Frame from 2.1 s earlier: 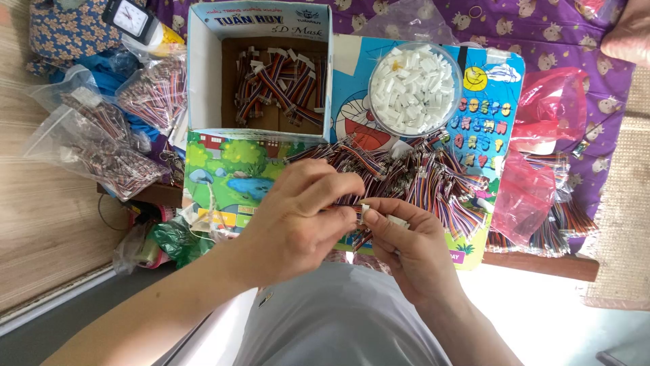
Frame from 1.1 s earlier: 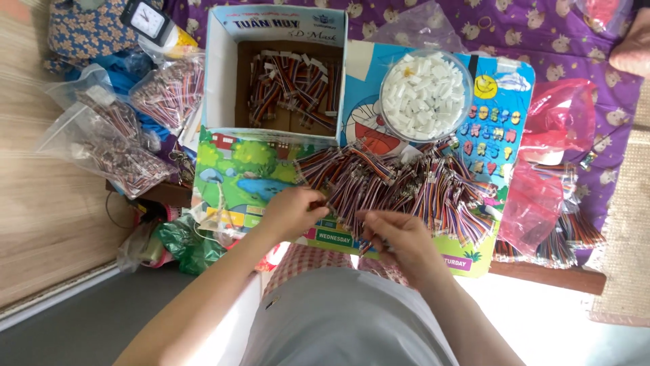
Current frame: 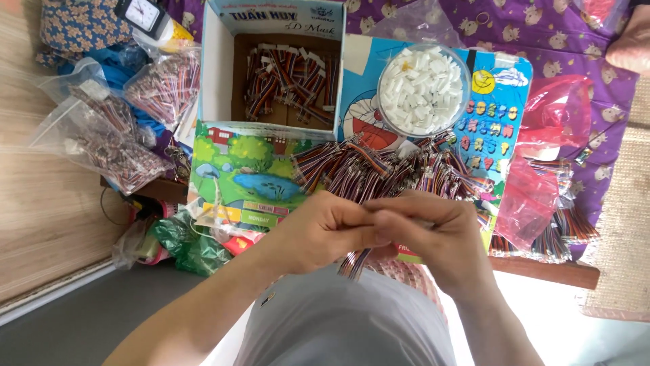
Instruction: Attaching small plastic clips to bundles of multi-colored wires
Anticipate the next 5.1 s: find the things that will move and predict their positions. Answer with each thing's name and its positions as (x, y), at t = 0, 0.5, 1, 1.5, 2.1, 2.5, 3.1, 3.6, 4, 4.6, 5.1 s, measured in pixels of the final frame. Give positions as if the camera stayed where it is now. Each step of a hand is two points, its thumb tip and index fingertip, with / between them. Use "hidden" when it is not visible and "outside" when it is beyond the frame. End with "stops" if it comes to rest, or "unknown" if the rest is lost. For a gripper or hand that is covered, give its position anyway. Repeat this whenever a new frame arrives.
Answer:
multi-colored wire bundle: (357, 254) (353, 211) (371, 239) (367, 234) (367, 245) (365, 238) (365, 235) (366, 232) (364, 231) (361, 223) (360, 220)
handful of white plastic clips: hidden (408, 238) (397, 248) (392, 251) (412, 264) (424, 267) (425, 263) (421, 237) (420, 234) (418, 233) (406, 232)
white plastic clip: hidden hidden (384, 227) (379, 227) (373, 232) (381, 236) (381, 232) (379, 232) (377, 231) (376, 219) (370, 220)
left hand: (387, 237)/(400, 238) (366, 220)/(376, 213) (372, 248)/(377, 252) (367, 239)/(372, 243) (362, 251)/(365, 258) (366, 243)/(361, 254) (365, 239)/(356, 251) (365, 234)/(360, 244) (364, 234)/(357, 244) (362, 215)/(359, 232) (355, 221)/(328, 227)
right hand: (379, 218)/(370, 206) (402, 217)/(375, 184) (384, 231)/(375, 217) (376, 218)/(361, 214) (382, 239)/(369, 227) (389, 240)/(376, 226) (388, 237)/(374, 221) (387, 238)/(377, 224) (381, 236)/(377, 225) (377, 225)/(375, 217) (369, 227)/(367, 218)

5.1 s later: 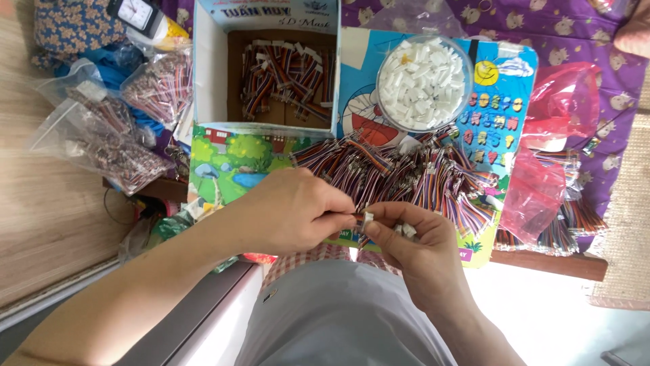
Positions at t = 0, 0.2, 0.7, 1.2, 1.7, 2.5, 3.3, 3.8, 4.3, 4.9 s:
multi-colored wire bundle: hidden hidden hidden (323, 175) (362, 180) (351, 239) (363, 221) (362, 219) (373, 228) (367, 234)
handful of white plastic clips: (405, 231) (401, 230) (439, 218) (418, 233) (394, 250) hidden (397, 217) (404, 227) (411, 225) (420, 252)
white plastic clip: hidden hidden hidden hidden hidden hidden hidden hidden (378, 218) (384, 230)
left hand: (352, 220)/(324, 227) (351, 218)/(325, 229) (299, 103)/(284, 50) (316, 197)/(309, 206) (361, 207)/(365, 206) (389, 230)/(370, 247) (364, 230)/(373, 233) (368, 228)/(379, 227) (372, 235)/(376, 243) (365, 238)/(364, 247)
right hand: (367, 227)/(365, 217) (364, 225)/(364, 217) (435, 180)/(412, 186) (341, 210)/(334, 212) (369, 223)/(369, 249) (380, 199)/(375, 203) (381, 226)/(372, 204) (385, 233)/(379, 213) (386, 230)/(373, 200) (394, 235)/(382, 223)

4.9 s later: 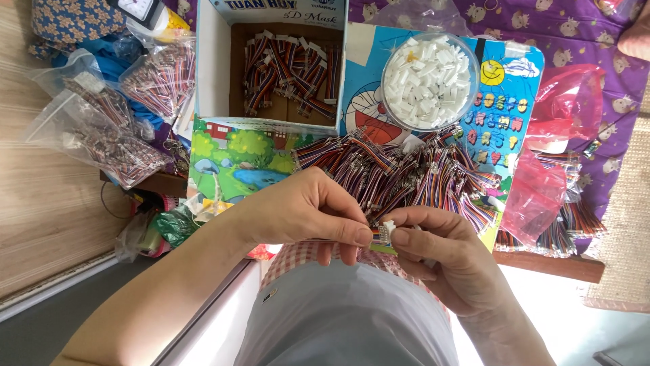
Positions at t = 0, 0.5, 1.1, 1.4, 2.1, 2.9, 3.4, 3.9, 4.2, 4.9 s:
multi-colored wire bundle: (372, 235) (370, 237) (368, 232) (367, 227) (366, 215) (362, 219) hidden hidden hidden hidden
multi-colored wire bundle: hidden hidden hidden hidden hidden hidden hidden hidden (314, 165) (359, 172)
handful of white plastic clips: (425, 254) (429, 257) (420, 232) (415, 229) (418, 230) (408, 234) (437, 225) (392, 236) hidden hidden
white plastic clip: (388, 231) (385, 236) (382, 232) (380, 228) (382, 216) (372, 219) hidden hidden hidden hidden
left hand: (371, 240)/(369, 249) (368, 244)/(363, 253) (367, 242)/(360, 253) (367, 240)/(362, 244) (368, 221)/(347, 244) (357, 220)/(323, 223) (304, 110)/(301, 80) (306, 161)/(301, 162) (310, 165)/(308, 159) (358, 188)/(352, 163)
right hand: (398, 237)/(386, 224) (395, 241)/(384, 228) (390, 236)/(382, 228) (389, 233)/(382, 223) (381, 221)/(380, 216) (371, 225)/(370, 218) (430, 185)/(413, 191) (375, 201)/(362, 204) (355, 207)/(343, 208) (351, 205)/(338, 212)

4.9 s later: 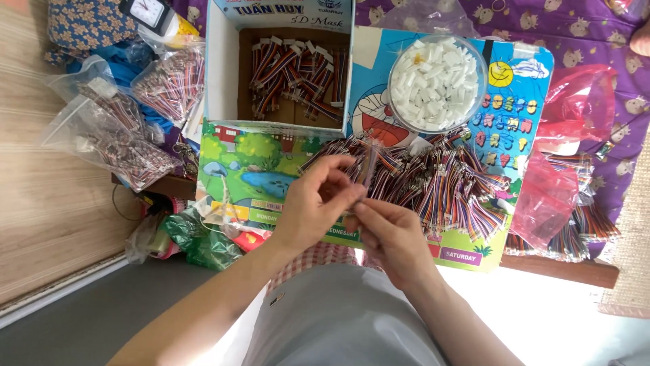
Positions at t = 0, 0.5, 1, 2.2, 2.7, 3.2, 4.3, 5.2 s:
multi-colored wire bundle: (366, 173) (361, 206) (379, 210) (373, 235) (386, 248) (377, 240) (370, 241) (375, 236)
handful of white plastic clips: hidden hidden hidden (419, 258) (422, 261) (431, 263) (431, 268) (424, 241)
white plastic clip: hidden hidden hidden (385, 226) (386, 231) (393, 235) (390, 238) (387, 234)
left hand: (365, 189)/(359, 163) (371, 182)/(386, 187) (389, 218)/(396, 219) (379, 246)/(392, 238) (385, 257)/(385, 264) (379, 242)/(374, 252) (375, 245)/(363, 254) (377, 238)/(365, 245)
right hand: (358, 206)/(345, 212) (385, 238)/(372, 231) (415, 193)/(389, 193) (396, 232)/(383, 219) (392, 235)/(378, 217) (401, 242)/(386, 225) (398, 248)/(385, 226) (389, 238)/(382, 230)

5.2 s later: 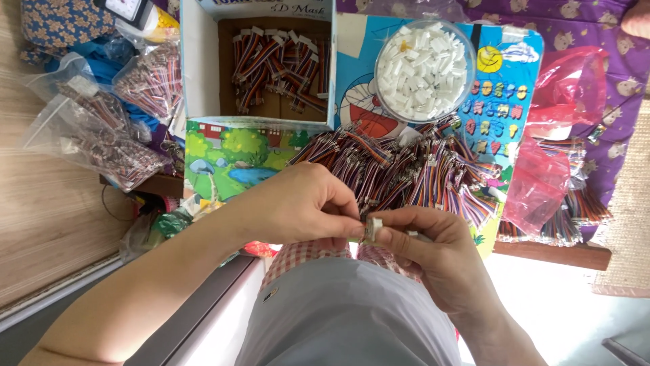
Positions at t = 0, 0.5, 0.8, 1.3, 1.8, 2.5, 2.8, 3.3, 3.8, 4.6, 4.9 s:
multi-colored wire bundle: (363, 231) (358, 229) (361, 222) (358, 219) (356, 219) (358, 213) (366, 211) (362, 217) (370, 221) (368, 213) (368, 212)
handful of white plastic clips: (412, 235) (405, 233) (410, 230) (404, 228) (400, 231) (399, 223) (410, 247) (411, 250) (416, 254) (414, 251) (412, 247)
white plastic clip: (375, 229) (370, 230) (372, 219) (366, 217) (364, 218) (370, 213) (379, 209) (372, 218) (375, 220) (376, 214) (375, 211)
left hand: (364, 234)/(352, 241) (360, 232)/(347, 239) (363, 232)/(361, 247) (359, 227)/(352, 247) (358, 223)/(341, 240) (363, 216)/(350, 228) (358, 219)/(357, 217) (357, 229)/(348, 229) (369, 220)/(358, 222) (361, 210)/(355, 213) (365, 216)/(362, 218)
right hand: (377, 233)/(370, 224) (376, 235)/(368, 227) (374, 226)/(371, 214) (366, 225)/(364, 214) (362, 225)/(363, 219) (373, 218)/(366, 212) (380, 214)/(373, 208) (378, 224)/(372, 216) (381, 226)/(372, 218) (382, 221)/(375, 211) (379, 217)/(369, 208)

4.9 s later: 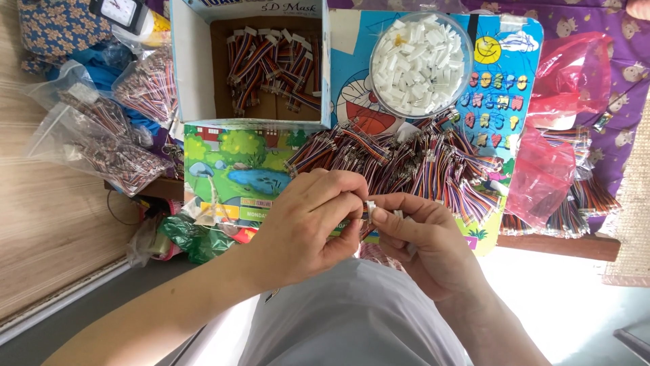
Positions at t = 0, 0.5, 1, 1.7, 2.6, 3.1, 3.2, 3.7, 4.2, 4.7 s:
multi-colored wire bundle: (363, 210) (363, 210) (357, 199) (361, 195) hidden hidden hidden hidden hidden hidden
multi-colored wire bundle: hidden hidden hidden hidden (338, 158) (347, 195) (344, 215) (348, 229) (368, 250) (367, 241)
handful of white plastic clips: (409, 244) (407, 244) (413, 239) (401, 229) hidden hidden hidden hidden (394, 238) (408, 254)
left hand: (358, 214)/(355, 216) (360, 213)/(357, 218) (362, 211)/(358, 211) (359, 206)/(351, 210) (328, 170)/(334, 175) (355, 182)/(372, 180) (361, 204)/(377, 209) (373, 223)/(378, 228) (369, 261)/(377, 263) (367, 255)/(375, 260)
right hand: (375, 214)/(365, 206) (376, 213)/(368, 206) (382, 207)/(373, 196) (373, 207)/(369, 199) (338, 199)/(327, 201) (353, 237)/(374, 256) (391, 213)/(368, 216) (382, 196)/(368, 200) (391, 219)/(372, 192) (390, 218)/(362, 215)

